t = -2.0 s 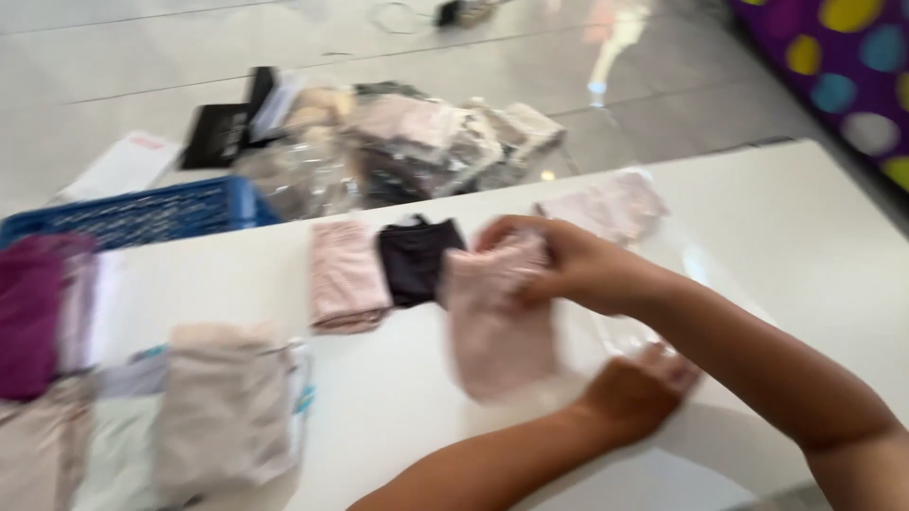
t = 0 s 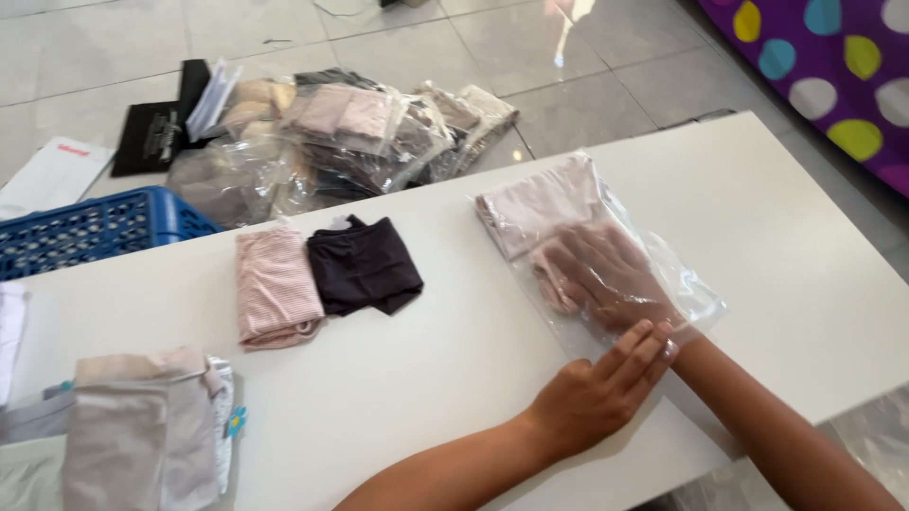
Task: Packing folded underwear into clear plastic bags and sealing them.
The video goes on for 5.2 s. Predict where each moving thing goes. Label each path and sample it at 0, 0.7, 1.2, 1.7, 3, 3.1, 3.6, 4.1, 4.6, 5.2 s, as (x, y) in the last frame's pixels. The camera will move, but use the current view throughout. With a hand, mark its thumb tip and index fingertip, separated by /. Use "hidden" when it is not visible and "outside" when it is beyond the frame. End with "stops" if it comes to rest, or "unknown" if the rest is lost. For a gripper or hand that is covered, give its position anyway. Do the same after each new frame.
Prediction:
plain pink folded underwear: (579, 265) (584, 256) (584, 256) (584, 256) (584, 256) (584, 256) (584, 256) (584, 256) (584, 256) (586, 248)
pink striped folded underwear: (276, 285) (276, 285) (276, 285) (275, 314) (640, 317) (634, 313) (621, 299) (625, 299) (625, 299) (612, 301)
clear plastic bag with pale pink underwear: (594, 258) (590, 254) (582, 249) (593, 226) (606, 260) (606, 260) (603, 256) (599, 257) (590, 263) (599, 260)
left hand: (627, 369)/(671, 346) (626, 357)/(659, 334) (636, 374)/(659, 355) (627, 370)/(632, 347) (639, 376)/(678, 342) (637, 375)/(676, 341) (648, 379)/(686, 354) (639, 380)/(667, 333) (634, 388)/(671, 347) (592, 338)/(596, 338)
right hand: (568, 286)/(548, 254) (641, 340)/(627, 287) (524, 274)/(520, 283) (257, 310)/(261, 262) (677, 330)/(697, 303) (668, 338)/(700, 288) (636, 337)/(617, 310) (722, 316)/(706, 299) (541, 265)/(528, 210) (570, 245)/(575, 204)

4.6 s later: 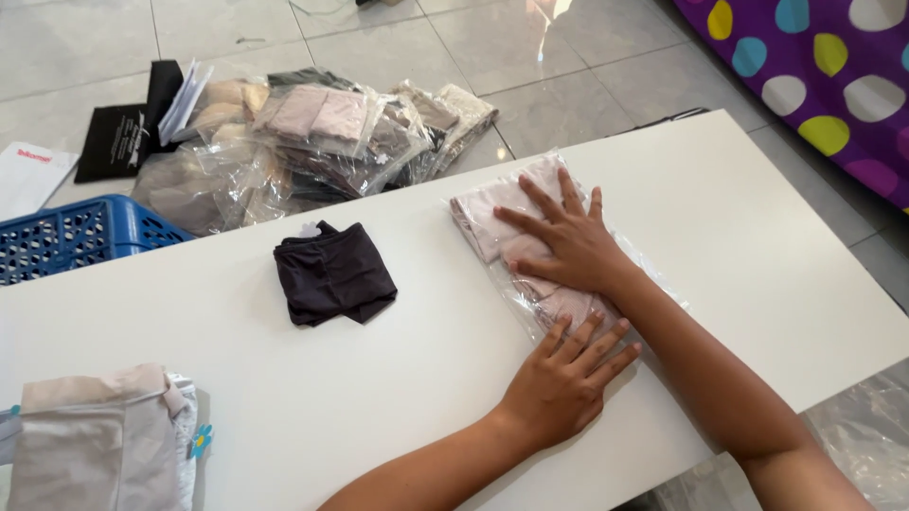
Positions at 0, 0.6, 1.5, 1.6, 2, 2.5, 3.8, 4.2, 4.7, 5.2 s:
plain pink folded underwear: (543, 264) (552, 248) (561, 285) (561, 285) (566, 293) (565, 329) (587, 355) (576, 356) (574, 346) (566, 343)
pink striped folded underwear: (575, 308) (574, 302) (499, 295) (499, 295) (502, 293) (503, 310) (531, 324) (522, 318) (510, 306) (505, 304)
clear plastic bag with pale pink underwear: (557, 263) (567, 259) (562, 286) (561, 288) (566, 296) (562, 339) (571, 358) (568, 360) (564, 347) (559, 344)
left hand: (601, 387)/(636, 346) (560, 338)/(564, 338) (577, 346)/(555, 276) (575, 346)/(555, 277) (558, 356)/(559, 288) (545, 351)/(516, 268) (546, 393)/(528, 281) (497, 294)/(491, 248) (472, 275)/(464, 289) (467, 274)/(465, 286)
right hand: (507, 266)/(494, 210) (536, 244)/(542, 203) (560, 315)/(550, 258) (559, 315)/(549, 259) (564, 327)/(558, 270) (526, 368)/(516, 289) (514, 246)/(510, 230) (495, 239)/(499, 234) (505, 221)/(499, 200) (500, 219)/(496, 227)

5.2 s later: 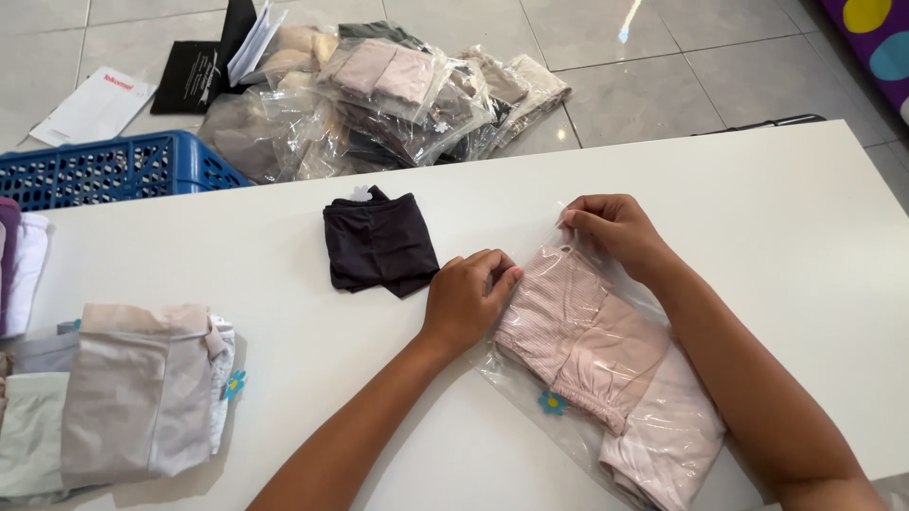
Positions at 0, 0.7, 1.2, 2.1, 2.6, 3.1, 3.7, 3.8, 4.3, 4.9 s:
plain pink folded underwear: (615, 366) (607, 364) (606, 366) (608, 369) (608, 367) (605, 367) (603, 369) (603, 369) (598, 370) (595, 370)
pink striped folded underwear: (554, 311) (548, 309) (547, 309) (547, 311) (547, 309) (545, 312) (540, 319) stops
clear plastic bag with pale pink underwear: (604, 362) (595, 358) (593, 360) (592, 360) (591, 358) (589, 361) (589, 367) (588, 367) (583, 369) (580, 368)
left hand: (518, 270)/(513, 282) (503, 270)/(502, 286) (500, 272)/(505, 283) (506, 281)/(510, 284) (508, 283)/(508, 286) (515, 282)/(505, 286) (514, 287)/(504, 290) (514, 286)/(504, 292) (500, 293)/(496, 298) (496, 291)/(493, 295)
right hand: (562, 215)/(556, 223) (550, 231)/(554, 238) (549, 232)/(553, 240) (550, 235)/(553, 243) (550, 234)/(553, 242) (534, 240)/(537, 199) (516, 276)/(527, 266) (515, 276)/(527, 269) (514, 280)/(521, 270) (505, 283)/(511, 267)

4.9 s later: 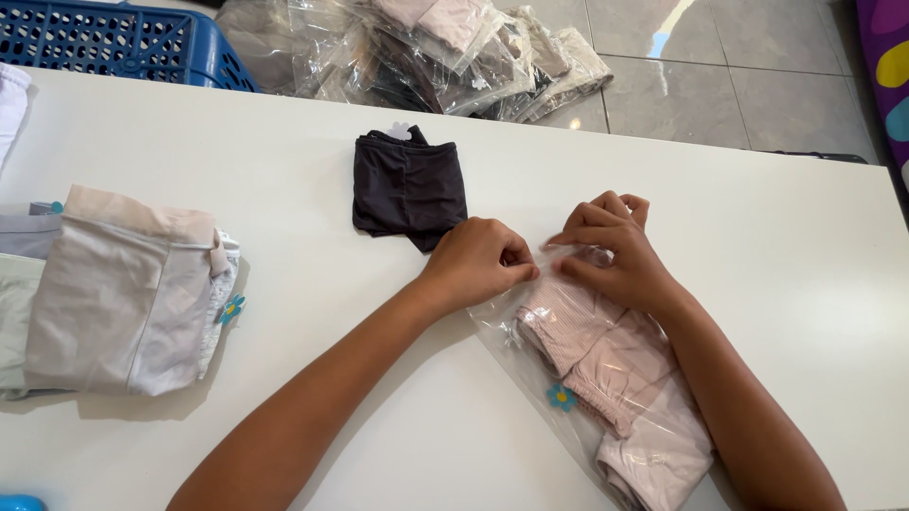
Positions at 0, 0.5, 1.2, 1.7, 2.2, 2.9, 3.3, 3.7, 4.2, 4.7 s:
plain pink folded underwear: (626, 372) (619, 370) (629, 365) (629, 365) (629, 365) (629, 365) (629, 365) (714, 370) (627, 390) (649, 336)
pink striped folded underwear: (570, 312) (577, 290) (576, 289) (576, 289) (576, 289) (576, 289) (576, 289) (651, 277) (551, 318) (569, 304)
clear plastic bag with pale pink underwear: (608, 366) (607, 350) (623, 353) (621, 356) (622, 354) (621, 358) (618, 354) (699, 346) (603, 366) (602, 360)
left hand: (535, 272)/(528, 275) (521, 244)/(526, 251) (544, 250)/(523, 250) (539, 249)/(521, 248) (538, 253)/(519, 247) (540, 253)/(521, 250) (543, 256)/(534, 245) (558, 244)/(535, 207) (535, 221)/(516, 199) (533, 236)/(529, 232)
right hand: (547, 265)/(554, 250) (589, 392)/(567, 309) (571, 420)/(554, 338) (546, 390)/(538, 293) (545, 378)/(531, 292) (597, 459)/(583, 366) (642, 366)/(679, 304) (758, 319)/(767, 307) (595, 405)/(585, 337) (546, 417)/(520, 326)

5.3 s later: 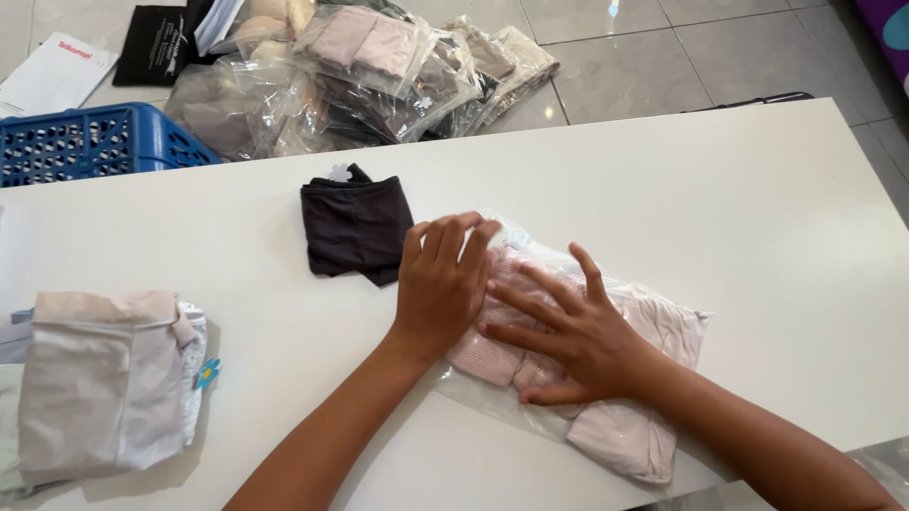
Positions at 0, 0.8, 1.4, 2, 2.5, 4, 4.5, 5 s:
clear plastic bag with pale pink underwear: (565, 352) (549, 331) (549, 331) (549, 331) (549, 331) (559, 343) (564, 342) (577, 335)
left hand: (487, 251)/(496, 221) (547, 319)/(555, 322) (539, 314)/(545, 318) (540, 317)/(545, 316) (540, 319)/(542, 318) (487, 270)/(515, 234) (486, 268)/(516, 238) (497, 278)/(517, 236)
right hand: (514, 401)/(480, 329) (535, 421)/(530, 385) (529, 410)/(527, 381) (529, 409)/(525, 381) (527, 407)/(525, 380) (510, 399)/(470, 328) (515, 401)/(474, 331) (531, 390)/(497, 318)

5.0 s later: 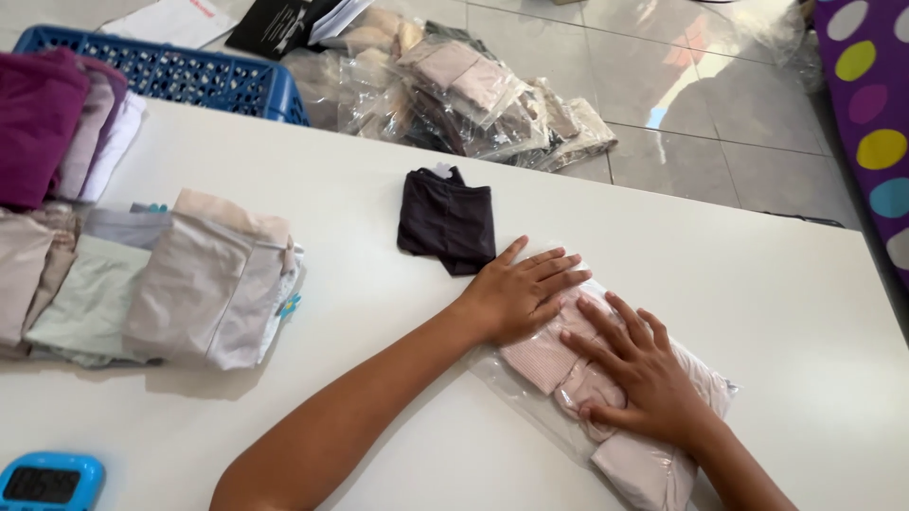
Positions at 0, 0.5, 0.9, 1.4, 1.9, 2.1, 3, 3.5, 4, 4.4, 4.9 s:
plain pink folded underwear: (599, 383) (622, 374) (696, 228) (466, 89) stops
pink striped folded underwear: (550, 341) (562, 326) (630, 192) (441, 71) stops
clear plastic bag with pale pink underwear: (606, 380) (621, 368) (710, 208) (466, 89) stops
empty clear plastic bag: hidden hidden hidden hidden hidden hidden hidden outside outside (637, 400) (642, 296)
left hand: (566, 302)/(590, 271) (559, 263)/(573, 241) (536, 235)/(538, 202) (569, 293)/(578, 287) (570, 290)/(579, 286) (568, 290)/(576, 281) (520, 291)/(522, 292) (545, 305)/(548, 303) (579, 298)/(569, 293) (558, 283)/(554, 241) (543, 292)/(560, 275)
right hand: (578, 409)/(561, 336) (622, 326)/(623, 315) (725, 184)/(719, 186) (511, 167)/(510, 134) (571, 158)/(551, 145) (593, 157)/(582, 142) outside outside outside (649, 344)/(628, 341) (625, 268)/(612, 252)

